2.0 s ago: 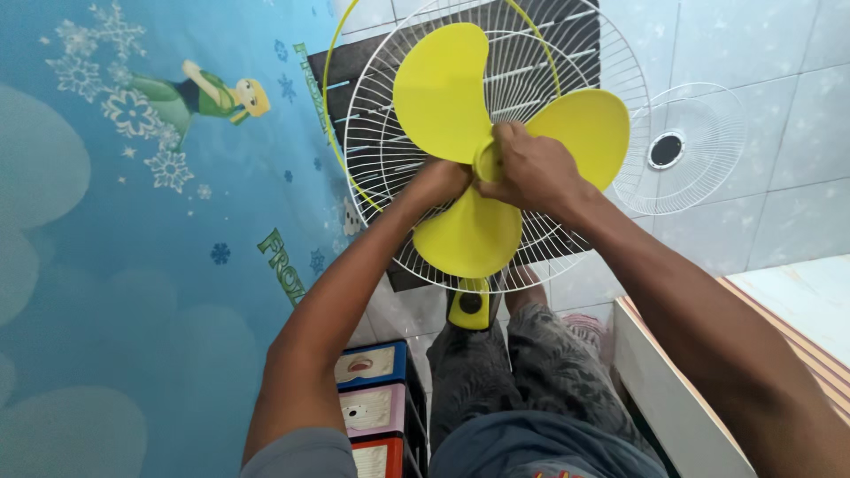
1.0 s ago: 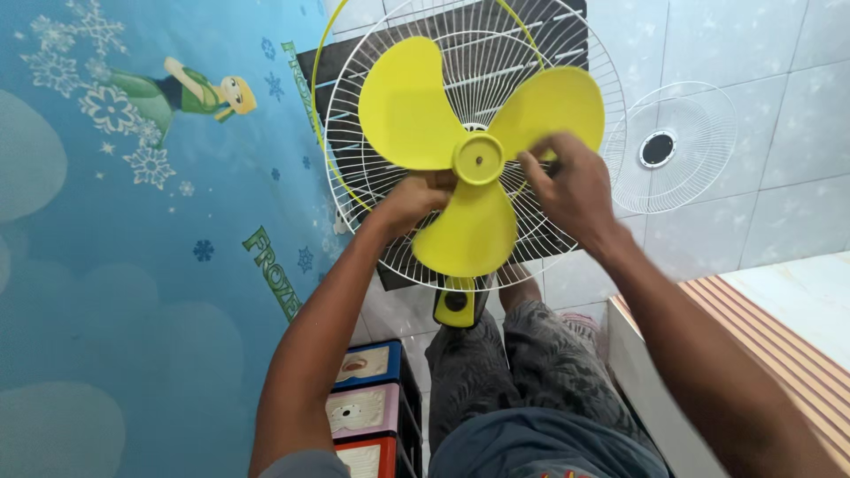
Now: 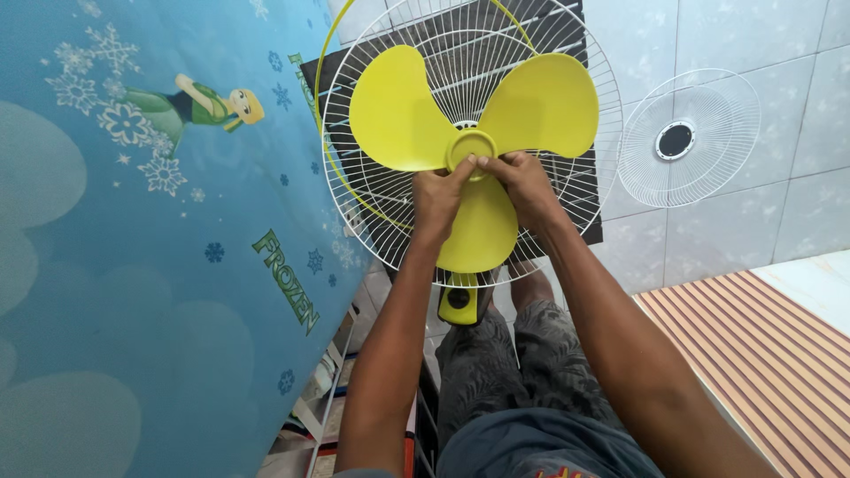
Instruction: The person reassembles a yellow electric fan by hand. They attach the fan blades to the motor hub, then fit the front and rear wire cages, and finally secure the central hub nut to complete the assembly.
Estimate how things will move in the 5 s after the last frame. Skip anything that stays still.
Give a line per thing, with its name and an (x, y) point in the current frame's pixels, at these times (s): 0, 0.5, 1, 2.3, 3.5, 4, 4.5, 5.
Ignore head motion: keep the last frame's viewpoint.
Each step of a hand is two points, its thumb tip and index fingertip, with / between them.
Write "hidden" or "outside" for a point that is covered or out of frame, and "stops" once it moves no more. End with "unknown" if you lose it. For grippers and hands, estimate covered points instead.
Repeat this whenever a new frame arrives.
yellow three-blade fan propeller: (471, 154) (472, 152) (484, 168) (523, 167) (749, 109) (700, 139) (650, 136) (679, 141)
small round black blade cap: hidden hidden hidden hidden (772, 219) (732, 195) (665, 167) (671, 172)
left hand: (474, 161)/(471, 163) (472, 155)/(469, 153) (480, 185)/(473, 176) (524, 184)/(524, 173) (710, 163)/(705, 145) (673, 168)/(667, 159) (628, 156)/(626, 148) (656, 166)/(661, 151)
right hand: (480, 160)/(475, 165) (477, 157)/(472, 160) (517, 158)/(495, 179) (550, 211)/(536, 177) (778, 216)/(769, 199) (730, 196)/(733, 193) (659, 170)/(671, 164) (681, 168)/(687, 162)

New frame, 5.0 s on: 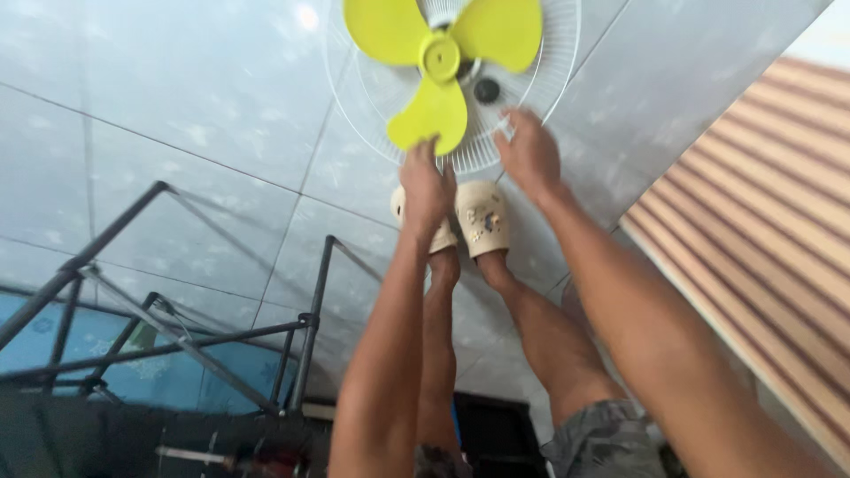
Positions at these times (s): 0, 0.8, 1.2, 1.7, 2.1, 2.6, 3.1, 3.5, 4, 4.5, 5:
left hand: (447, 164)/(436, 132) outside outside outside outside outside outside outside outside outside outside
right hand: (497, 130)/(505, 110) outside outside outside outside outside outside outside outside outside outside

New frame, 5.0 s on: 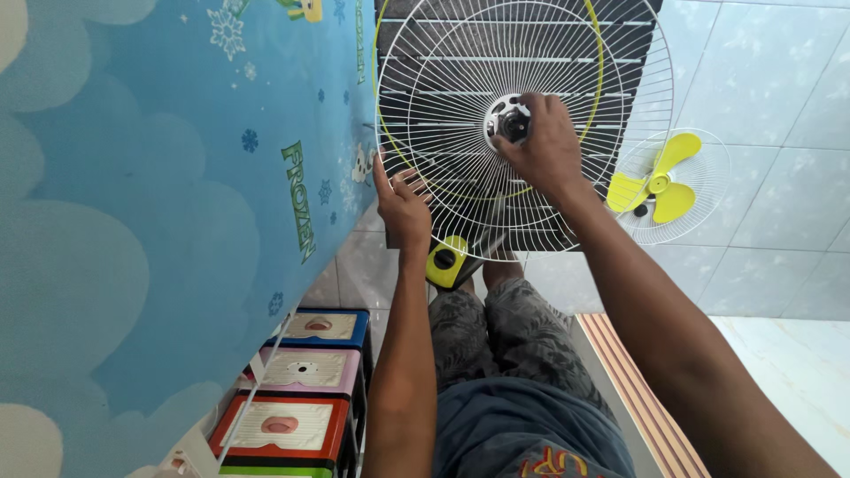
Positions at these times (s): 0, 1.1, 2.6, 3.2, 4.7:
right hand: (499, 144)/(524, 106) (492, 141)/(528, 102) (514, 134)/(498, 112) (516, 135)/(501, 108) (493, 141)/(518, 104)

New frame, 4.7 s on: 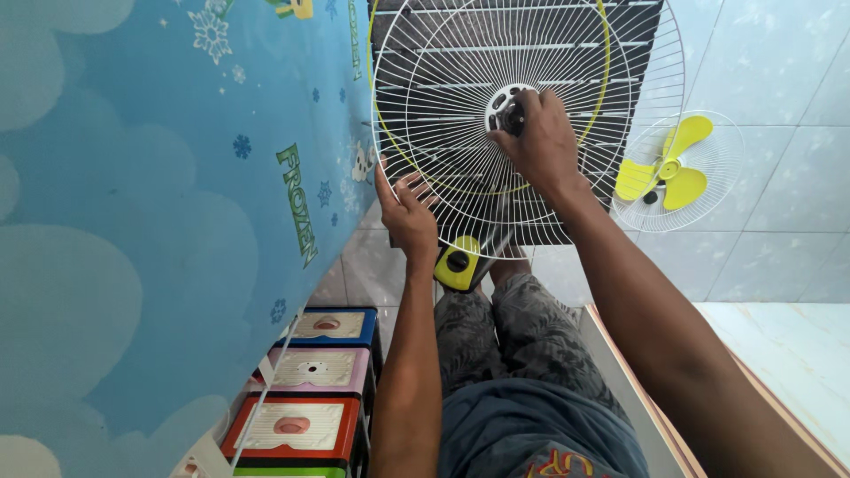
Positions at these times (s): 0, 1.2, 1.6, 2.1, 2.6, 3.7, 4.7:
white wire rear cage with open hub: (511, 114) (508, 113) (510, 116) (513, 113) (513, 118) (515, 117) (477, 78)
left hand: (400, 182)/(379, 160) (398, 184)/(376, 162) (400, 185)/(378, 162) (401, 184)/(381, 160) (400, 184)/(379, 162) (402, 184)/(381, 162) (349, 191)/(315, 175)
right hand: (495, 138)/(521, 100) (491, 137)/(520, 101) (516, 131)/(496, 102) (505, 137)/(503, 106) (503, 139)/(515, 99) (506, 145)/(494, 94) (631, 255)/(612, 268)

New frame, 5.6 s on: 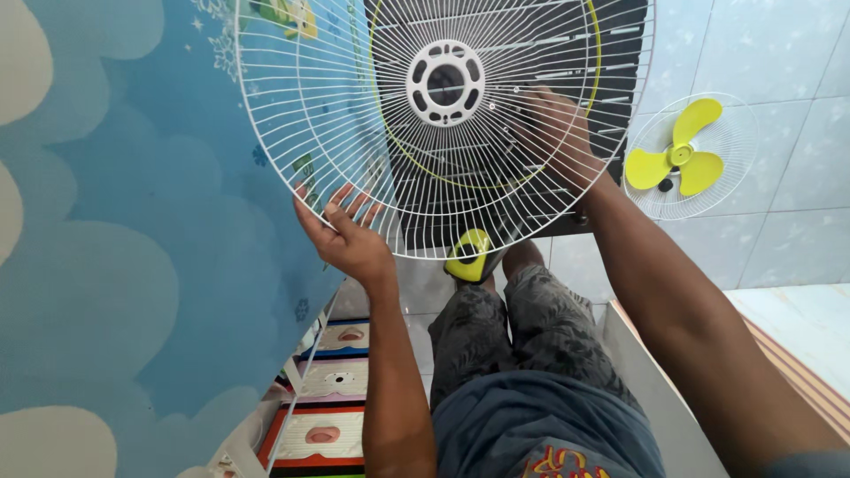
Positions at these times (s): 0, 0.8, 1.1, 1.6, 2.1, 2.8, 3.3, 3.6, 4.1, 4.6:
white wire rear cage with open hub: (445, 82) (552, 112) (656, 136) (755, 161) (696, 139) (669, 139) (661, 145) stops
black star-shaped lock nut: hidden (671, 195) (710, 245) (783, 253) (679, 179) (663, 153) stops
left hand: (327, 205)/(295, 188) (422, 182)/(397, 151) (561, 165)/(543, 131) (704, 165)/(697, 137) (650, 142)/(647, 121) (628, 143)/(623, 125) (662, 170)/(657, 159) (698, 189)/(698, 182) (653, 219)/(658, 208) (497, 163)/(496, 152)
right hand: (514, 125)/(520, 99) (736, 183)/(700, 163) (759, 219)/(750, 206) (828, 230)/(817, 227) (691, 174)/(696, 167) (669, 149)/(683, 144) (684, 180)/(684, 172) (719, 201)/(721, 188) (690, 226)/(681, 213) (561, 169)/(559, 155)

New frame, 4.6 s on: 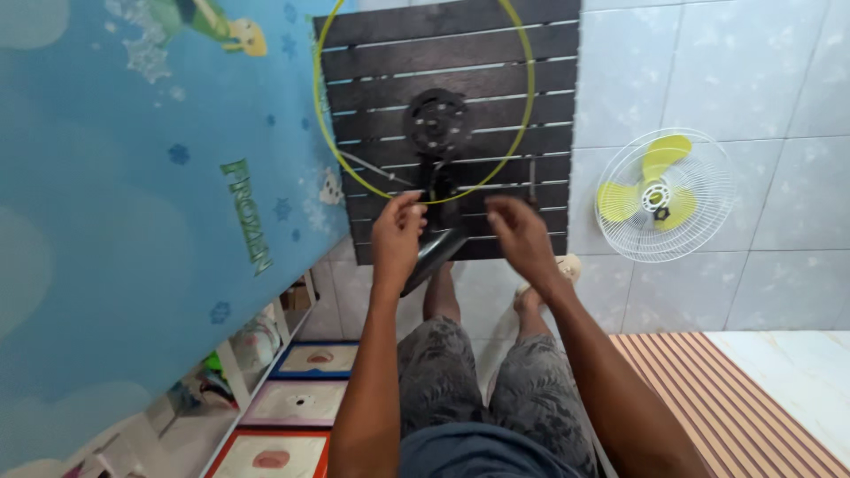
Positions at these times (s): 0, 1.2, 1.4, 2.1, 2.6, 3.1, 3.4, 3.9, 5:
white wire rear cage with open hub: (656, 198) (656, 198) (656, 198) (656, 198) (656, 198) (656, 198) (656, 198) (656, 198) (741, 219)
black star-shaped lock nut: (661, 212) (661, 212) (661, 212) (661, 212) (661, 212) (661, 212) (661, 212) hidden (745, 237)
thin yellow cage rim ring: (424, 82) (431, 90) (465, 79) (665, 186) (744, 208) (705, 177) (696, 179) (653, 171) (714, 223)
left hand: (418, 206)/(420, 194) (411, 198)/(427, 183) (434, 207)/(452, 189) (647, 300)/(668, 291) (786, 284)/(799, 225) (741, 174)/(728, 165) (691, 172)/(690, 161) (647, 141)/(647, 137) (678, 213)/(677, 194)
right hand: (490, 215)/(489, 199) (520, 143)/(535, 125) (564, 159)/(583, 139) (784, 294)/(783, 274) (837, 319)/(838, 304) (764, 263)/(763, 255) (725, 236)/(727, 234) (727, 209)/(726, 206) (797, 285)/(801, 279)

